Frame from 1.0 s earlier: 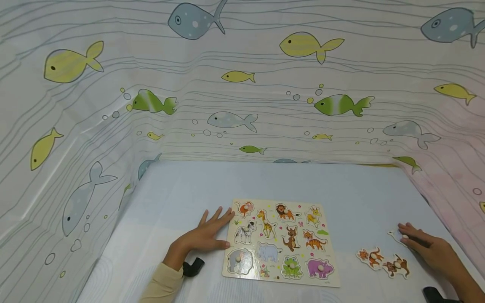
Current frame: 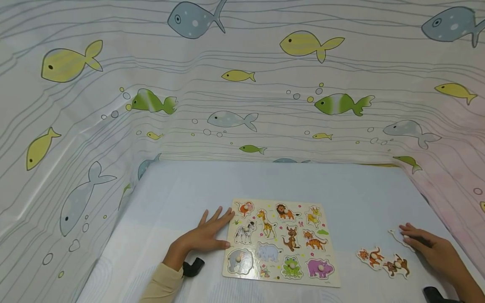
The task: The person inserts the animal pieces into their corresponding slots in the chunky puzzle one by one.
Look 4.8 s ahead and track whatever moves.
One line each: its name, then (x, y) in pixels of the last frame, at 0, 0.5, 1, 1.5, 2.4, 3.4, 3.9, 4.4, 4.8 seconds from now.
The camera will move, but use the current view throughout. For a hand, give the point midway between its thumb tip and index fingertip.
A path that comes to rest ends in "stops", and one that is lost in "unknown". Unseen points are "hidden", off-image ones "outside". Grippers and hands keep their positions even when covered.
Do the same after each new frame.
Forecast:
pale blue rhino puzzle piece: (402, 238) (405, 234) (390, 229) (363, 232) (329, 231) (298, 238) (281, 240) (272, 243) (268, 246)
right hand: (400, 235) (404, 233) (389, 226) (361, 230) (329, 234) (297, 243) (280, 244) (269, 246) (264, 249)

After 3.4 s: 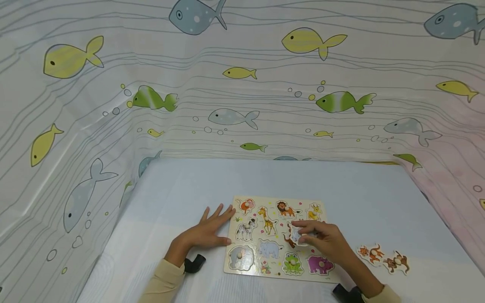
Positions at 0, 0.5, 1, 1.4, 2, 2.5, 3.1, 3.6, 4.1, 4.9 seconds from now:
pale blue rhino puzzle piece: (299, 235) (282, 237) (273, 240) (269, 243) (263, 247) (263, 248) (263, 248) (263, 248) (263, 248) (270, 249)
right hand: (298, 240) (281, 241) (270, 243) (265, 246) (256, 244) (256, 246) (256, 250) (257, 253) (258, 252) (306, 237)

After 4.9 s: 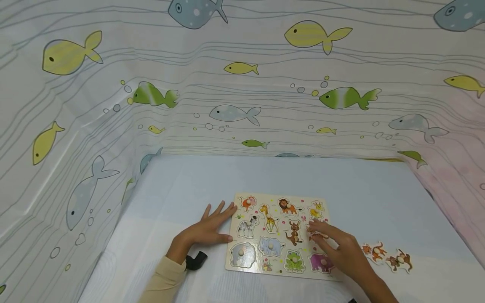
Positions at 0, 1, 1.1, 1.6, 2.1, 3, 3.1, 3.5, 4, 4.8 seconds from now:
orange tiger puzzle piece: (374, 252) (374, 252) (374, 252) (374, 252) (372, 253) (373, 253) (373, 252) (371, 246) (360, 242) (337, 235)
right hand: (308, 235) (377, 248) (378, 249) (373, 250) (370, 252) (370, 251) (371, 250) (370, 246) (359, 245) (335, 238)

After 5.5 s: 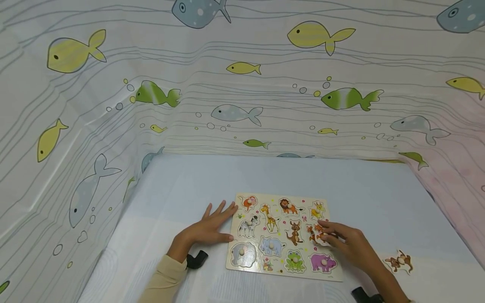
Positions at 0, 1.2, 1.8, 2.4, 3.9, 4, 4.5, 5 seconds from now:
right hand: (319, 234) (311, 233) (311, 239) (310, 237) (361, 235) (374, 237) (394, 249) unknown

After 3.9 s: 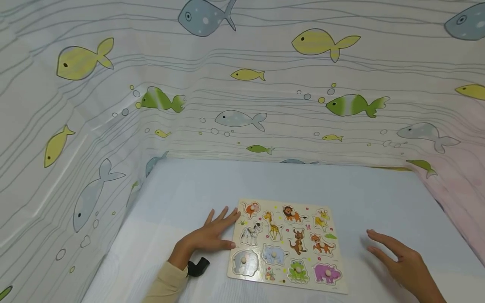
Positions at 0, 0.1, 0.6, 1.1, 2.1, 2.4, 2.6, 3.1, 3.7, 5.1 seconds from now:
brown kangaroo puzzle piece: (406, 275) (406, 275) (406, 275) (406, 275) (405, 274) (404, 274) (404, 273) (400, 266) (360, 251) (315, 239)
right hand: (367, 245) (380, 247) (401, 261) unknown

